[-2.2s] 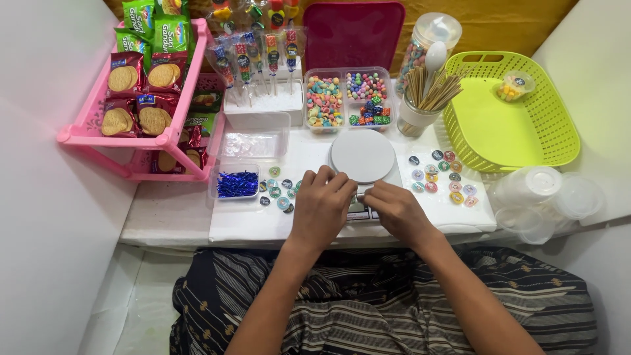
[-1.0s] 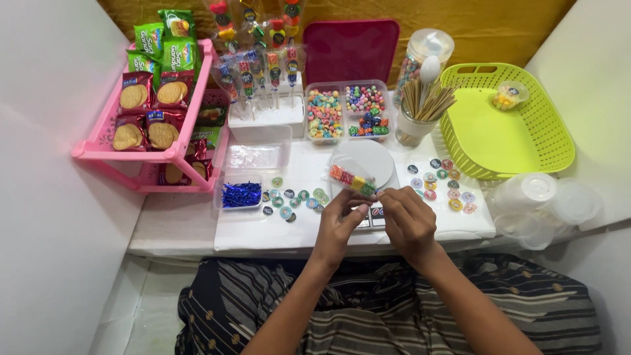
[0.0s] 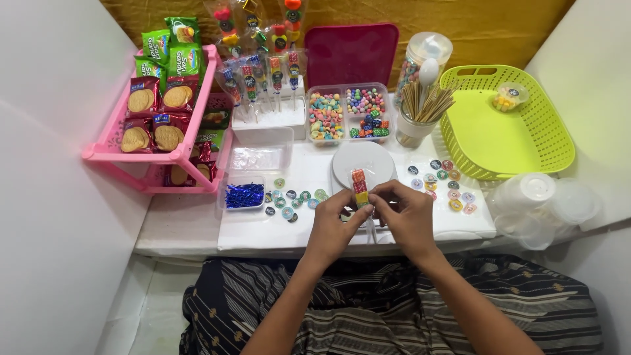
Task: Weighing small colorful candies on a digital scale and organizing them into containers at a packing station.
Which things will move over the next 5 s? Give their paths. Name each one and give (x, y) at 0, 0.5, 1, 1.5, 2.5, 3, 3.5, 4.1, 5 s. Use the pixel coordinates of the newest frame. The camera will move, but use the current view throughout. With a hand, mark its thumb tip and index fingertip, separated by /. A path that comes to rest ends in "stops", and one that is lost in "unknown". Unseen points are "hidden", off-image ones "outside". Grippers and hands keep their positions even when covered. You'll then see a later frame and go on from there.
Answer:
wrapped colorful candy skewer: (361, 191) (366, 196) (367, 194) (354, 179) (351, 178) (349, 179) (345, 193) (341, 211) (337, 179)
left hand: (374, 207)/(364, 209) (371, 213)/(363, 219) (366, 208)/(362, 214) (355, 196)/(355, 187) (364, 204)/(364, 208) (358, 202)/(357, 204) (349, 205)/(348, 205) (360, 205)/(366, 201) (355, 192)/(355, 189)
right hand: (369, 198)/(370, 198) (383, 187)/(380, 183) (387, 181)/(381, 182) (360, 203)/(359, 203) (364, 198)/(364, 199) (362, 197)/(363, 200) (357, 203)/(360, 213) (371, 197)/(368, 207) (361, 193)/(359, 195)

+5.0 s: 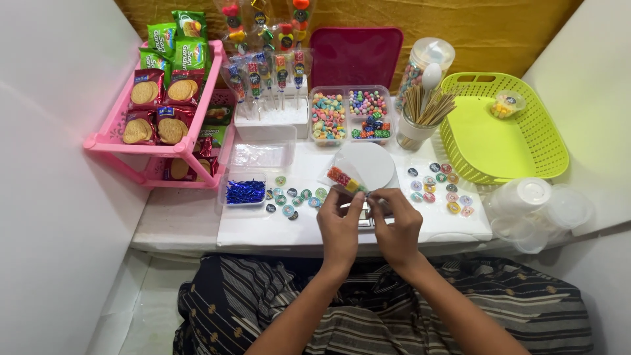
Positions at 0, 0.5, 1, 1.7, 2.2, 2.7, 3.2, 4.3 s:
wrapped colorful candy skewer: (345, 180) (367, 187) (372, 191) (365, 185) (364, 188) (372, 182) stops
left hand: (363, 194)/(363, 191) (369, 201)/(363, 189) (363, 200)/(368, 189) (350, 200)/(359, 190) (357, 205)/(356, 191) (287, 215)/(295, 207) (295, 221)/(299, 210) (292, 214)/(292, 214)
right hand: (369, 195)/(367, 197) (373, 199)/(372, 206) (382, 198)/(379, 199) (364, 206)/(368, 200) (365, 208)/(369, 203) (371, 199)/(375, 194) stops

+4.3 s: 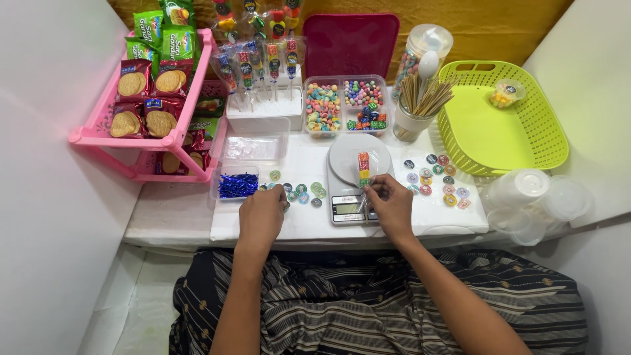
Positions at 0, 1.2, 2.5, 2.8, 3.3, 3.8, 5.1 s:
left hand: (282, 205)/(282, 205) (354, 182)/(351, 179) (358, 179)/(357, 180) (360, 179)/(357, 178) (365, 180)/(352, 189) (363, 177)/(349, 187) (356, 179)/(352, 181)
right hand: (364, 188)/(367, 184) (355, 194)/(360, 192) stops

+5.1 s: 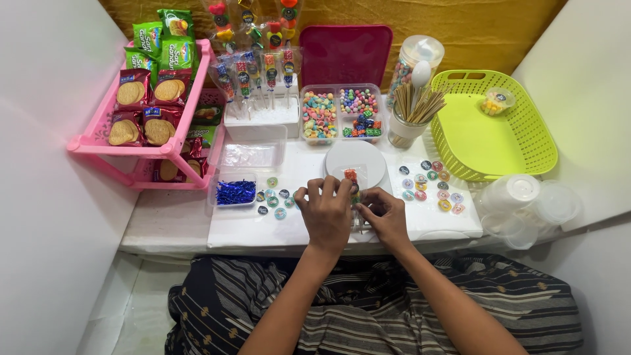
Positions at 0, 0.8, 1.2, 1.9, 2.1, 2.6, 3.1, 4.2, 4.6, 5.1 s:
wrapped colorful candy skewer: (353, 187) (353, 187) (349, 189) (350, 188) (351, 188) (363, 180) (358, 175) (251, 69) (247, 71) (241, 74)
dark round sticker: hidden (352, 188) hidden hidden hidden (363, 178) (358, 174) (272, 97) (247, 75) (241, 76)
left hand: (354, 186)/(349, 188) (359, 188)/(347, 194) (357, 187)/(345, 197) (357, 187)/(344, 193) (360, 188)/(344, 192) (364, 201)/(353, 192) (356, 190)/(352, 186) (252, 89)/(250, 82) (256, 93)/(255, 88) (253, 96)/(251, 92)
right hand: (353, 204)/(357, 199) (354, 206)/(357, 199) (354, 209)/(356, 201) (355, 209)/(355, 200) (354, 208)/(357, 200) (363, 197)/(364, 193) (362, 201)/(364, 183) (367, 197)/(358, 188) stops

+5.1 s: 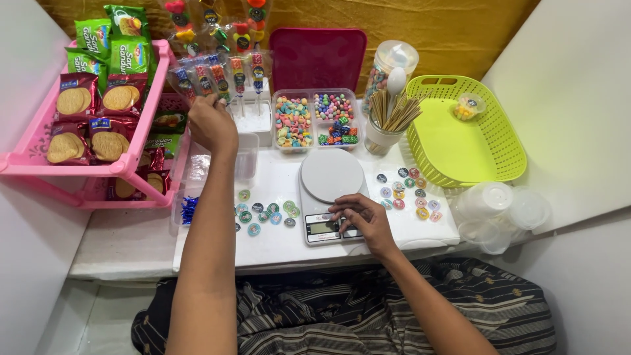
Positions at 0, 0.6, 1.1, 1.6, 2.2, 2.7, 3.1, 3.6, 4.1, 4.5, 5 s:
clear plastic cup with hinged lid: (494, 198) (494, 198) (494, 198) (494, 198) (494, 198) (494, 198) (494, 198) (494, 198) (498, 188) (511, 179) (513, 168)
left hand: (221, 104)/(219, 99) (221, 102)/(214, 104) (234, 111)/(227, 85) (234, 123)/(222, 89) (324, 186)/(324, 168) (339, 207)/(343, 193) (325, 204)/(337, 205) (325, 206)/(331, 202) (326, 206)/(330, 205) stops
right hand: (344, 210)/(336, 200) (345, 210)/(336, 201) (346, 210)/(336, 201) (346, 210)/(337, 203) (345, 206)/(336, 200) (351, 198)/(341, 207) (393, 181)/(385, 174) (465, 194)/(493, 174) (473, 196)/(498, 178) (483, 190)/(510, 164) (480, 170)/(506, 139)

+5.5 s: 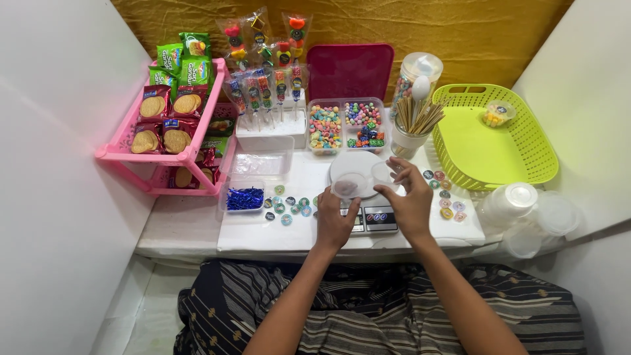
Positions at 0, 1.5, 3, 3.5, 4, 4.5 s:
clear plastic cup with hinged lid: (385, 175) (367, 177) stops
left hand: (359, 199)/(352, 191) (358, 203)/(352, 171) (353, 198)/(350, 175) stops
right hand: (372, 185)/(396, 183) (364, 190)/(368, 168) (368, 189)/(374, 184) (393, 178)/(394, 176) (397, 177)/(390, 171) (380, 186)/(380, 186)

